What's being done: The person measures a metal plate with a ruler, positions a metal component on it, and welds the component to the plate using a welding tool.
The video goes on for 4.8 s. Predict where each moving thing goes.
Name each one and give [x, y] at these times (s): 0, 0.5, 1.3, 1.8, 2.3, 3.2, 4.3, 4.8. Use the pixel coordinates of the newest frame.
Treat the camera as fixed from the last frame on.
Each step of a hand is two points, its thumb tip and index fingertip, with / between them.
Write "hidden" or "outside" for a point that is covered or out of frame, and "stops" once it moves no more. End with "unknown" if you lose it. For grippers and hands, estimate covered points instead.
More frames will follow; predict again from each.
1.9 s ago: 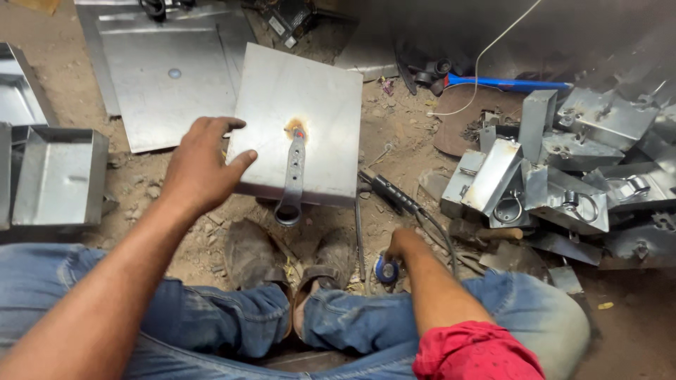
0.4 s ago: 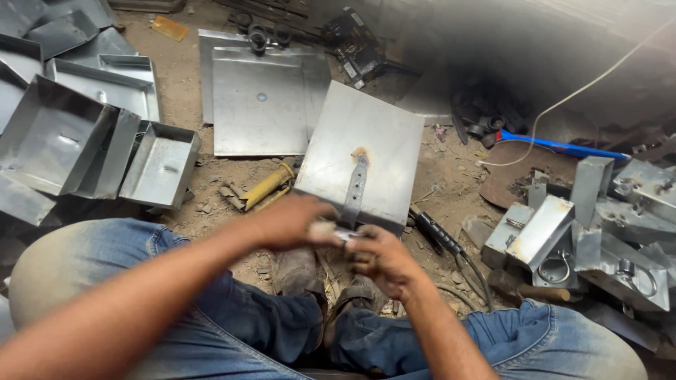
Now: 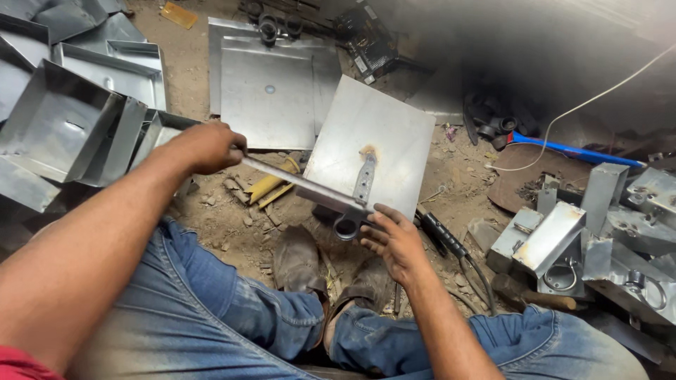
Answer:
blue tape measure: [237, 154] [227, 148] [230, 152] [233, 152] [232, 152] [433, 227] [466, 242] [468, 241]
left hand: [238, 157]/[241, 153] [228, 149]/[231, 143] [230, 151]/[235, 148] [231, 149]/[236, 148] [231, 151]/[236, 148] [422, 220]/[427, 226] [324, 198]/[294, 163] [323, 198]/[294, 162]
right hand: [379, 216]/[376, 208] [394, 210]/[392, 203] [396, 207]/[394, 201] [393, 210]/[391, 204] [391, 210]/[388, 207] [435, 230]/[431, 216] [457, 239]/[460, 236] [457, 240]/[461, 240]

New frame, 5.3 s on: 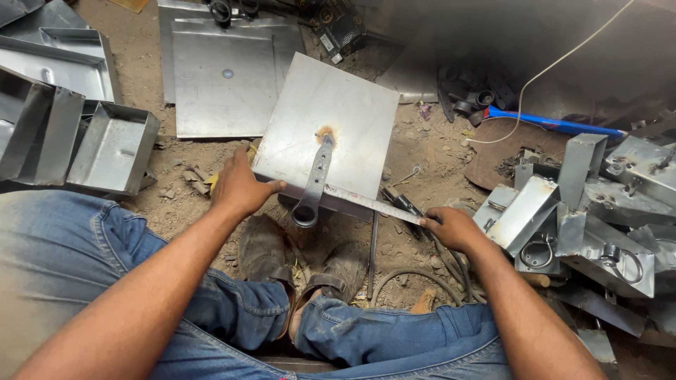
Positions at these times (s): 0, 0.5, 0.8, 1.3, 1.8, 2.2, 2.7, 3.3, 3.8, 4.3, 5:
blue tape measure: [430, 222] [412, 258] [413, 279] [413, 279] [413, 279] [413, 279] [413, 279] [413, 279] [413, 279] [398, 264] [372, 239]
small metal-handled hammer: [373, 251] [373, 251] [374, 239] [374, 221] [378, 225] [240, 244] [254, 224] [276, 225] [361, 250] [348, 257] [348, 257]
left hand: [283, 187]/[240, 146] [289, 188]/[258, 175] [275, 169]/[256, 171] [276, 168]/[269, 166] [273, 167]/[270, 164] [273, 169]/[269, 168] [275, 173]/[270, 172] [275, 169]/[271, 169] [267, 160]/[237, 141] [268, 207]/[260, 188] [323, 277]/[334, 195]
right hand: [421, 222]/[425, 219] [405, 272]/[407, 259] [379, 239]/[380, 239] [371, 237]/[383, 231] [414, 240]/[401, 233] [306, 273]/[281, 242] [318, 260]/[296, 229] [329, 257]/[313, 229] [380, 274]/[373, 250] [407, 275]/[408, 243] [364, 240]/[364, 221]

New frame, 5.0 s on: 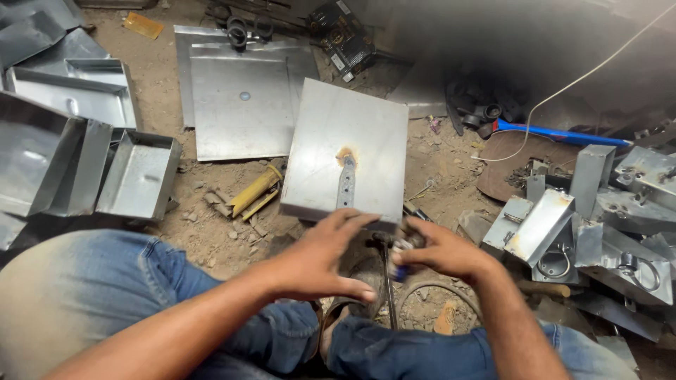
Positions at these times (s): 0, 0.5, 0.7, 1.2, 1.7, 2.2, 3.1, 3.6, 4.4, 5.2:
square metal plate with ring bracket: [346, 152] [346, 152] [346, 152] [346, 152] [346, 152] [346, 152] [343, 151] [342, 151] [339, 153] [332, 162]
blue tape measure: [402, 256] [291, 267] [278, 252] [215, 186] [212, 187] [211, 187] [213, 186] [213, 186] [197, 162] [454, 231]
left hand: [368, 299]/[371, 217] [319, 247]/[316, 232] [310, 250]/[308, 229] [222, 187]/[227, 185] [217, 189]/[220, 186] [219, 185]/[224, 182] [217, 186]/[224, 182] [216, 187]/[224, 181] [209, 161]/[214, 163] [387, 284]/[388, 270]
right hand: [398, 259]/[395, 239] [325, 247]/[324, 242] [316, 239]/[317, 232] [370, 204]/[369, 197] [381, 196]/[379, 190] [389, 194]/[388, 190] [379, 208]/[401, 203] [379, 208]/[402, 203] [383, 206]/[417, 198] [445, 226]/[445, 220]

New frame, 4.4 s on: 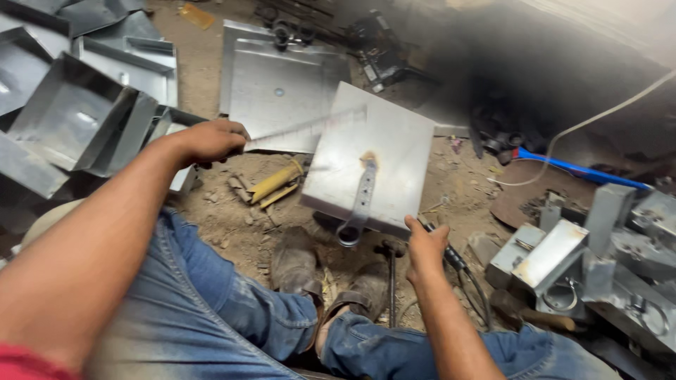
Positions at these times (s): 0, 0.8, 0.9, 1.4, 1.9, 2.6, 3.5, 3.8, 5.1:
blue tape measure: [239, 145] [476, 248] [470, 252] [453, 248] [451, 250] [450, 252] stops
left hand: [246, 146]/[249, 149] [406, 293]/[407, 280] [360, 289]/[357, 275] [311, 213]/[299, 178] stops
right hand: [407, 216]/[441, 213] [467, 245]/[467, 239] [463, 248]/[463, 243] [447, 248]/[447, 242] [444, 249]/[446, 244] [442, 250]/[444, 246] [444, 251]/[445, 248] [444, 252]/[446, 248] [442, 254]/[443, 255]

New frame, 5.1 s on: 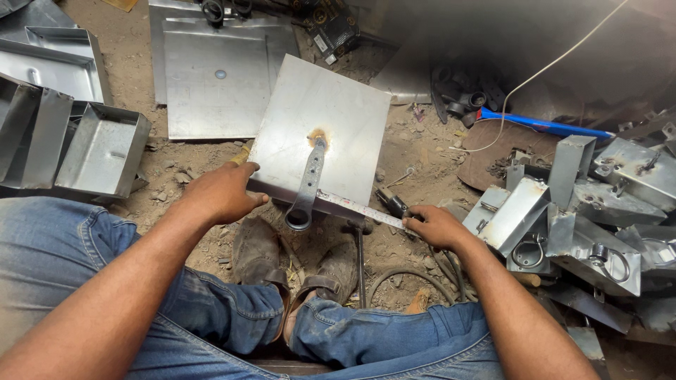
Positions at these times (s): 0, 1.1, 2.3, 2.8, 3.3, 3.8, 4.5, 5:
blue tape measure: [412, 224] [411, 222] [183, 158] [207, 162] [210, 162] [211, 161] [215, 161] [197, 160]
right hand: [404, 223]/[406, 223] [405, 222]/[406, 220] [337, 231]/[343, 208] [332, 229]/[337, 207] [342, 225]/[350, 204] [357, 221]/[371, 203] stops

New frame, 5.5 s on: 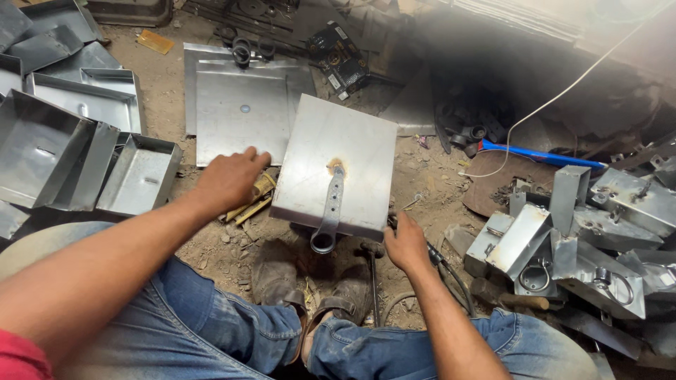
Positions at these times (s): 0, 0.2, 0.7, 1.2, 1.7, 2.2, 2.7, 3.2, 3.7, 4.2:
square metal plate with ring bracket: [336, 165] [338, 163] [344, 167] [347, 164] [405, 164] [365, 167] [296, 174] [292, 167] [290, 149] [289, 146]
left hand: [249, 191]/[260, 164] [266, 203]/[295, 189] [295, 217]/[312, 206] [321, 193]/[319, 189] [410, 119]/[404, 106] [282, 149]/[256, 141] [262, 154]/[226, 139] [246, 133]/[225, 122] [247, 116]/[241, 97] [256, 124]/[257, 112]
right hand: [385, 225]/[397, 212] [383, 225]/[397, 210] [375, 230]/[404, 207] [376, 226]/[383, 201] [442, 211]/[447, 201] [437, 203]/[431, 220] [356, 197]/[351, 207] [360, 198]/[366, 208] [347, 202]/[361, 188] [308, 234]/[343, 183]

